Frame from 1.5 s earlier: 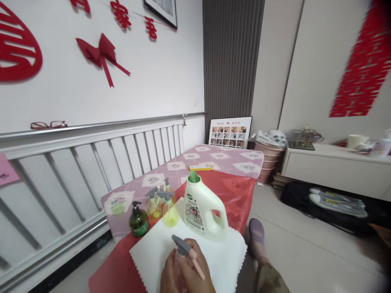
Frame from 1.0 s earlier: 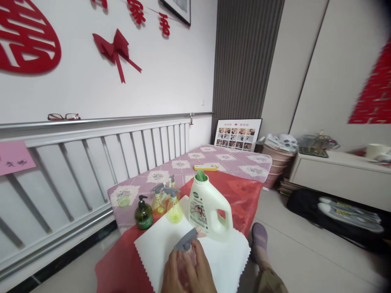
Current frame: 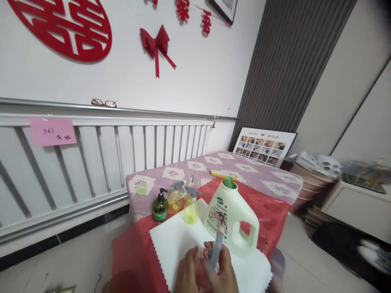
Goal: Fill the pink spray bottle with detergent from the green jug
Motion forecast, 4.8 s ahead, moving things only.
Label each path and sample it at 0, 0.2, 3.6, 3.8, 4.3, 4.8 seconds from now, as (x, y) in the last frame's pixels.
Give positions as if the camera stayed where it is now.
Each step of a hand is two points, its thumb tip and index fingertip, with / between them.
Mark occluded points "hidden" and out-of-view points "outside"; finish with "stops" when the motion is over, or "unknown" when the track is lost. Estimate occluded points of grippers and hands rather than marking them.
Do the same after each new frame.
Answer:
pink spray bottle: (203, 273) (203, 274) hidden hidden hidden (195, 263)
grey and pink spray head: (216, 249) (221, 249) hidden hidden (159, 237) (159, 237)

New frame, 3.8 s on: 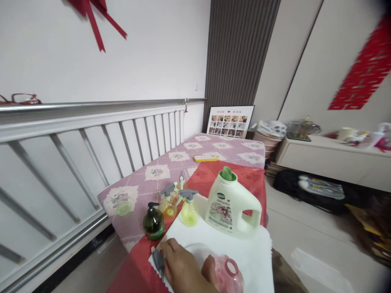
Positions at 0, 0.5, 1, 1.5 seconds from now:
pale green detergent jug: (231, 205) (231, 205) (231, 210) (282, 247)

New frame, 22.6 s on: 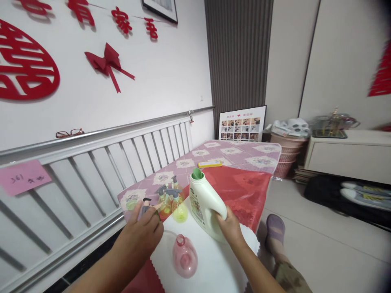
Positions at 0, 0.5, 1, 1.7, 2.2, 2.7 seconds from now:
grey and pink spray head: (147, 210) (175, 218) (180, 220) (183, 226) stops
left hand: (154, 226)/(158, 226) (183, 238)/(181, 238) (190, 240)/(187, 240) (176, 246)/(174, 228) (182, 245)/(178, 233) (182, 243)/(182, 235)
right hand: (216, 211)/(217, 208) (217, 212)/(217, 211) (217, 212)/(217, 211) (217, 212)/(217, 210) (216, 211)/(219, 206) (185, 236)/(188, 225)

